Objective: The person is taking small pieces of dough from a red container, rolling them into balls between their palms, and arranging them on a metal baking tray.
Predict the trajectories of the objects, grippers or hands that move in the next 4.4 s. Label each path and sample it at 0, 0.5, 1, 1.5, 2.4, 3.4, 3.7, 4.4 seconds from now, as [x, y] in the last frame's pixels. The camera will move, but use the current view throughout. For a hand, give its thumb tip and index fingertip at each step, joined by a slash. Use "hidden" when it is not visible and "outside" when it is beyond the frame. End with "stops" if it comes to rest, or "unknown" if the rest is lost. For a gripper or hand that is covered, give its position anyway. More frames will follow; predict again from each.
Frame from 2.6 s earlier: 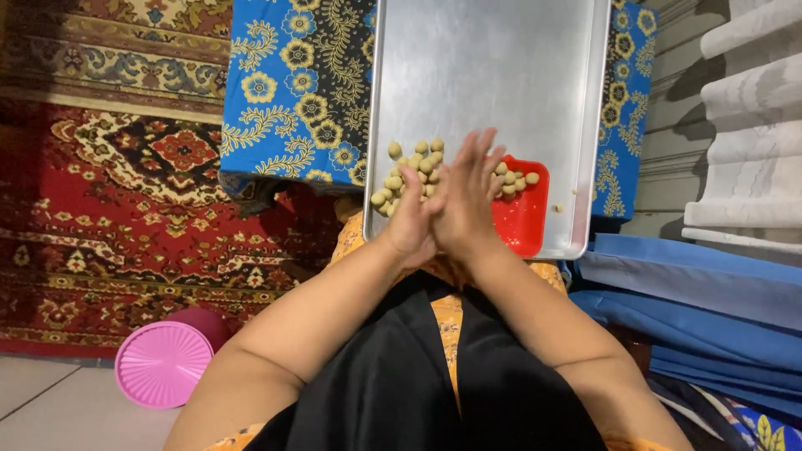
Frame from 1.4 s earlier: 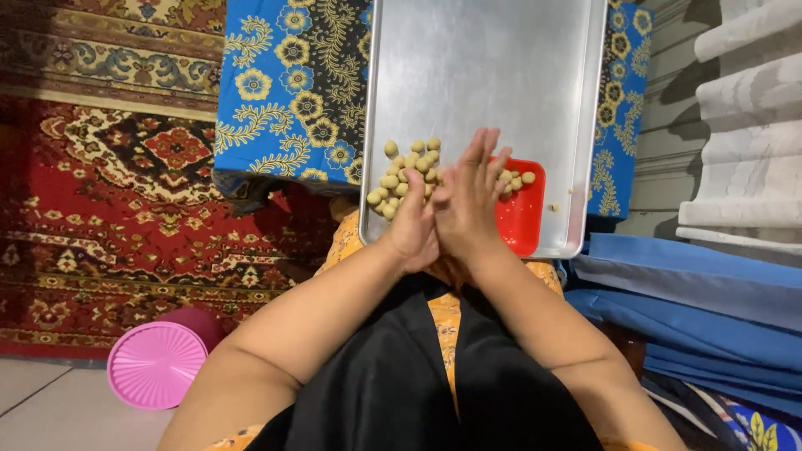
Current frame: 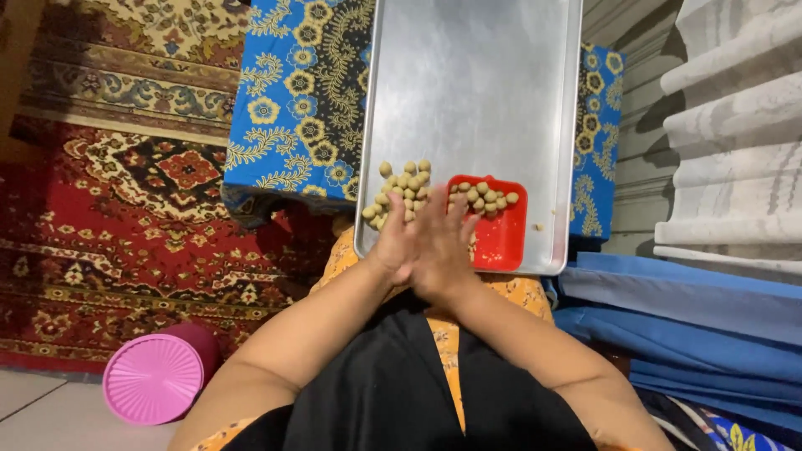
left hand: [389, 186]/[446, 201] [383, 190]/[457, 211] [396, 221]/[444, 199] [381, 245]/[421, 189] [385, 184]/[451, 190] [391, 182]/[440, 173] [392, 184]/[445, 183] [392, 189]/[446, 194]
right hand: [395, 265]/[421, 200] [424, 232]/[452, 170] [409, 219]/[440, 172] [397, 243]/[427, 183] [412, 231]/[435, 175] [394, 250]/[423, 185] [403, 219]/[447, 164] [419, 216]/[450, 164]

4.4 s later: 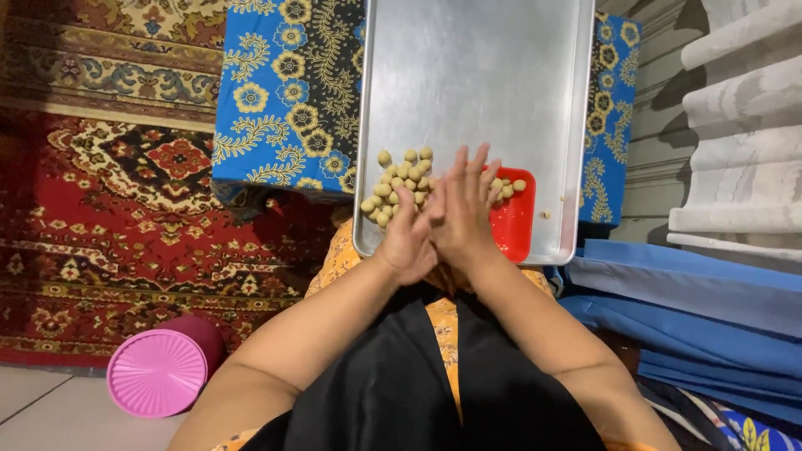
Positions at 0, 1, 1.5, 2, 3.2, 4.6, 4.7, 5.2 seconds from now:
small piece of tan dough: hidden [476, 228] [504, 214] hidden [468, 240] [458, 231] stops
left hand: [391, 181]/[449, 182] [425, 185]/[443, 196] [456, 235]/[454, 223] [442, 257]/[448, 227] [444, 260]/[445, 235] stops
right hand: [421, 206]/[452, 150] [465, 227]/[468, 212] [503, 215]/[510, 210] [480, 236]/[468, 226] [466, 250]/[489, 238] [463, 239]/[460, 227] [462, 237]/[459, 231] [469, 235]/[463, 225]

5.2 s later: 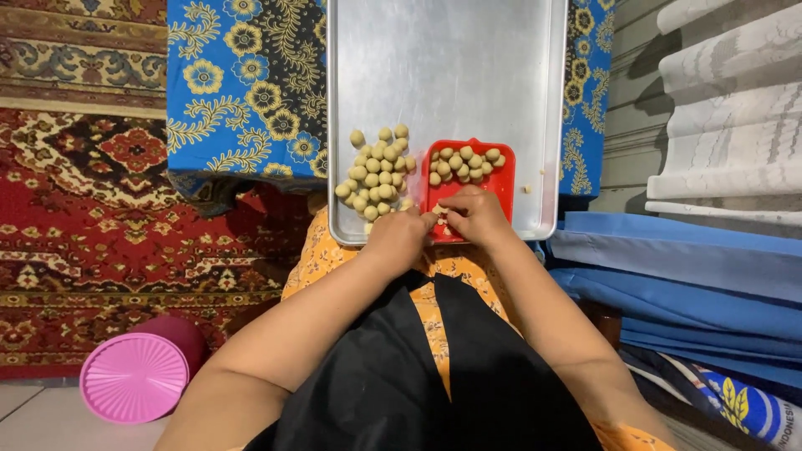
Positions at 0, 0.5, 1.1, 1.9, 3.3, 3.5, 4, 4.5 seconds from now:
small piece of tan dough: [440, 210] [459, 215] [469, 211] [481, 206] [477, 203] [476, 207] [474, 216] [472, 226]
right hand: [450, 217]/[443, 207] [475, 220]/[468, 203] [455, 221]/[453, 212] [488, 228]/[483, 228] [477, 215]/[481, 204] [468, 217]/[469, 210] [494, 202]/[488, 197] [479, 227]/[478, 222]

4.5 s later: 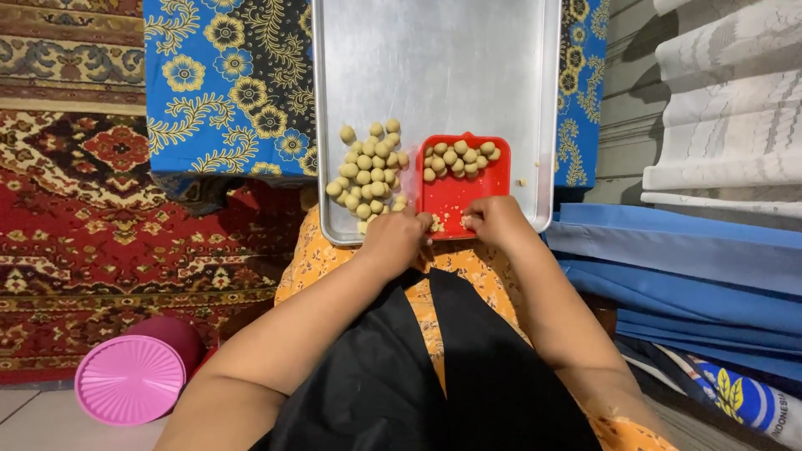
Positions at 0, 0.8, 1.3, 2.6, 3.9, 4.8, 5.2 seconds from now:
small piece of tan dough: [467, 222] [442, 212] [421, 204] hidden hidden hidden hidden
left hand: [417, 235]/[423, 225] [421, 239]/[421, 228] [394, 158]/[407, 157] [372, 152]/[401, 138] [446, 169]/[467, 175] [427, 236]/[459, 168] [428, 159]/[484, 162]
right hand: [474, 223]/[474, 217] [450, 210]/[450, 202] [438, 197]/[426, 187] [376, 166]/[385, 106] [441, 188]/[471, 120] [436, 194]/[471, 134] [431, 227]/[473, 150]

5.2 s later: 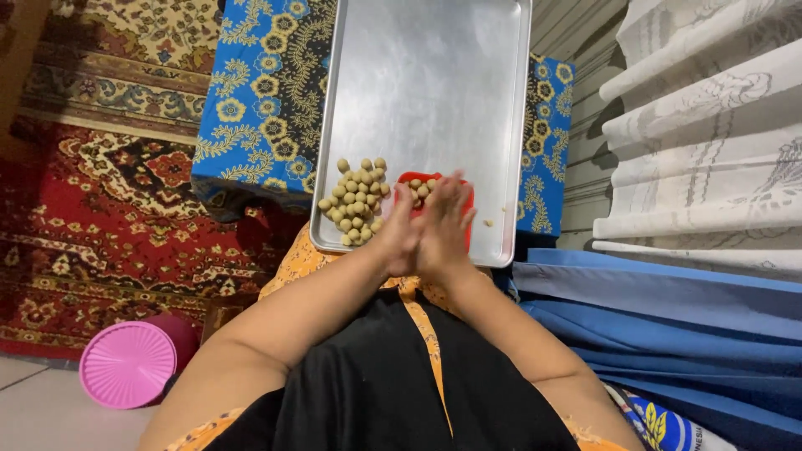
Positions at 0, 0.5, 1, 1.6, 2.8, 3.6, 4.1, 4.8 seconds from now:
left hand: [398, 172]/[451, 186] [400, 165]/[450, 178] [389, 177]/[437, 181] [389, 207]/[444, 203] [386, 229]/[422, 179] [380, 174]/[443, 203] [387, 205]/[417, 197] [397, 195]/[432, 212]
right hand: [402, 235]/[439, 173] [391, 225]/[449, 163] [379, 262]/[417, 186] [404, 208]/[451, 166] [396, 233]/[429, 181] [411, 207]/[445, 147] [397, 209]/[431, 158] [408, 246]/[410, 232]

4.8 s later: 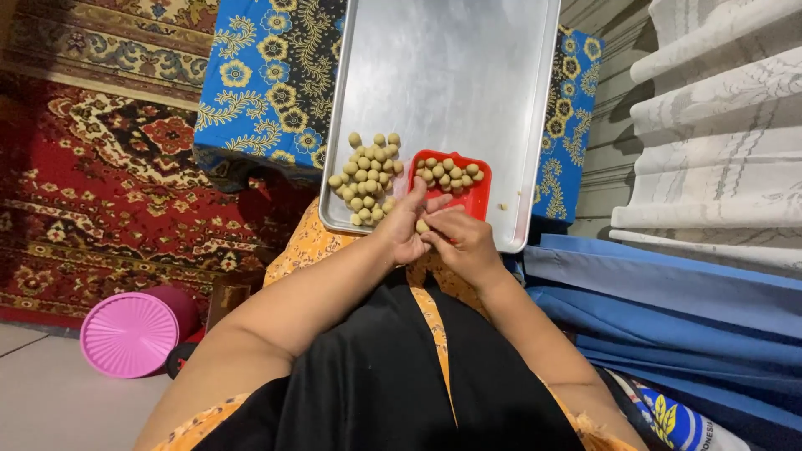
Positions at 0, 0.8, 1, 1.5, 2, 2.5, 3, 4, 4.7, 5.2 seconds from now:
small piece of tan dough: [422, 227] [380, 202] [389, 211] hidden hidden hidden hidden hidden hidden hidden
left hand: [409, 179]/[444, 197] [369, 155]/[403, 161] [363, 158]/[414, 169] [428, 180]/[447, 189] [387, 161]/[451, 166] [400, 176]/[453, 182] [388, 165]/[437, 177] [411, 182]/[438, 192] [392, 176]/[450, 202] [393, 172]/[458, 203]
right hand: [421, 234]/[425, 219] [432, 223]/[431, 213] [433, 203]/[439, 190] [409, 186]/[450, 141] [380, 248]/[421, 172] [400, 194]/[448, 148] [374, 230]/[413, 165] [410, 213]/[457, 155] [416, 207]/[451, 157] [397, 218]/[440, 156]

